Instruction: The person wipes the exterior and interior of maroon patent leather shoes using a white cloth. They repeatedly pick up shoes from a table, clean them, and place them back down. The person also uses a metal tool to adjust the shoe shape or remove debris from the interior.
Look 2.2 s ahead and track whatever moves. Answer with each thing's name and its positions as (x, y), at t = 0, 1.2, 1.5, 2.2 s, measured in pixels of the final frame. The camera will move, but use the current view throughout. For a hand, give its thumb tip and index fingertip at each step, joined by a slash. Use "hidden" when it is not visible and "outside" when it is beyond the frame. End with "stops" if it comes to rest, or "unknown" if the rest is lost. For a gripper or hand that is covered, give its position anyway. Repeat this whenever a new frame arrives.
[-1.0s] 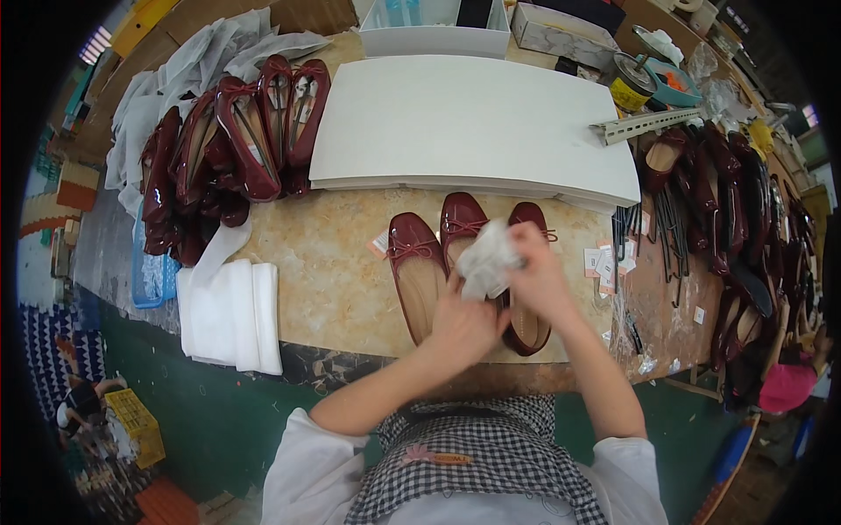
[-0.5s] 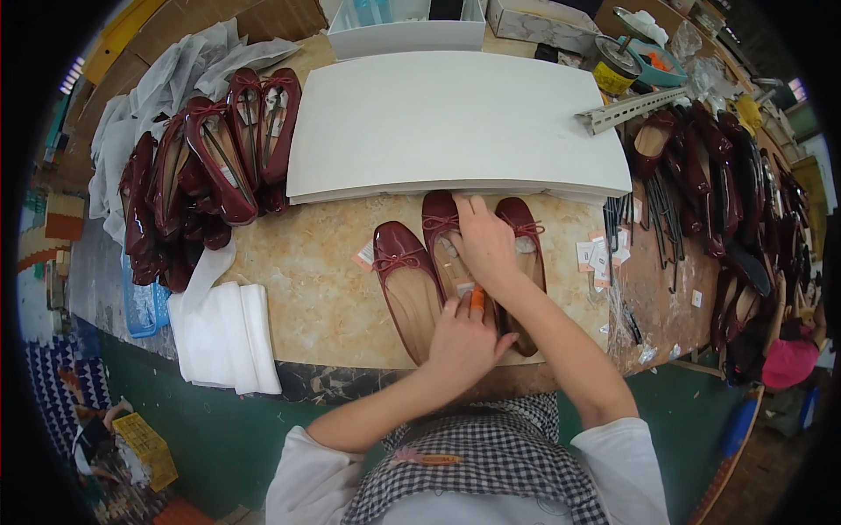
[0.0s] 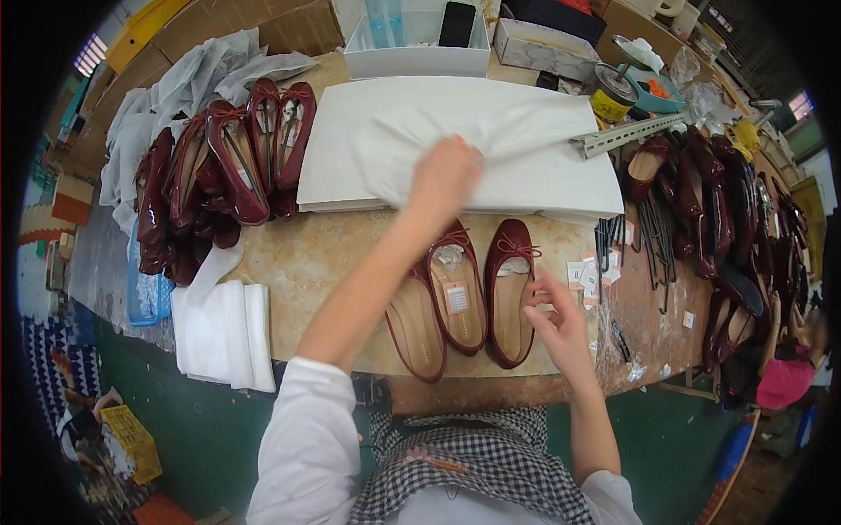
white tissue paper sheet: (453, 142) (401, 289) (396, 283) (347, 278)
maroon patent leather shoe: (415, 322) (404, 299) (410, 302) (362, 311)
left hand: (491, 187)/(483, 169) (450, 364)/(440, 363) (422, 357)/(419, 350) (339, 334)/(369, 313)
right hand: (540, 302)/(542, 269) (403, 293)/(403, 259) (456, 273)/(454, 241) (635, 266)/(639, 268)

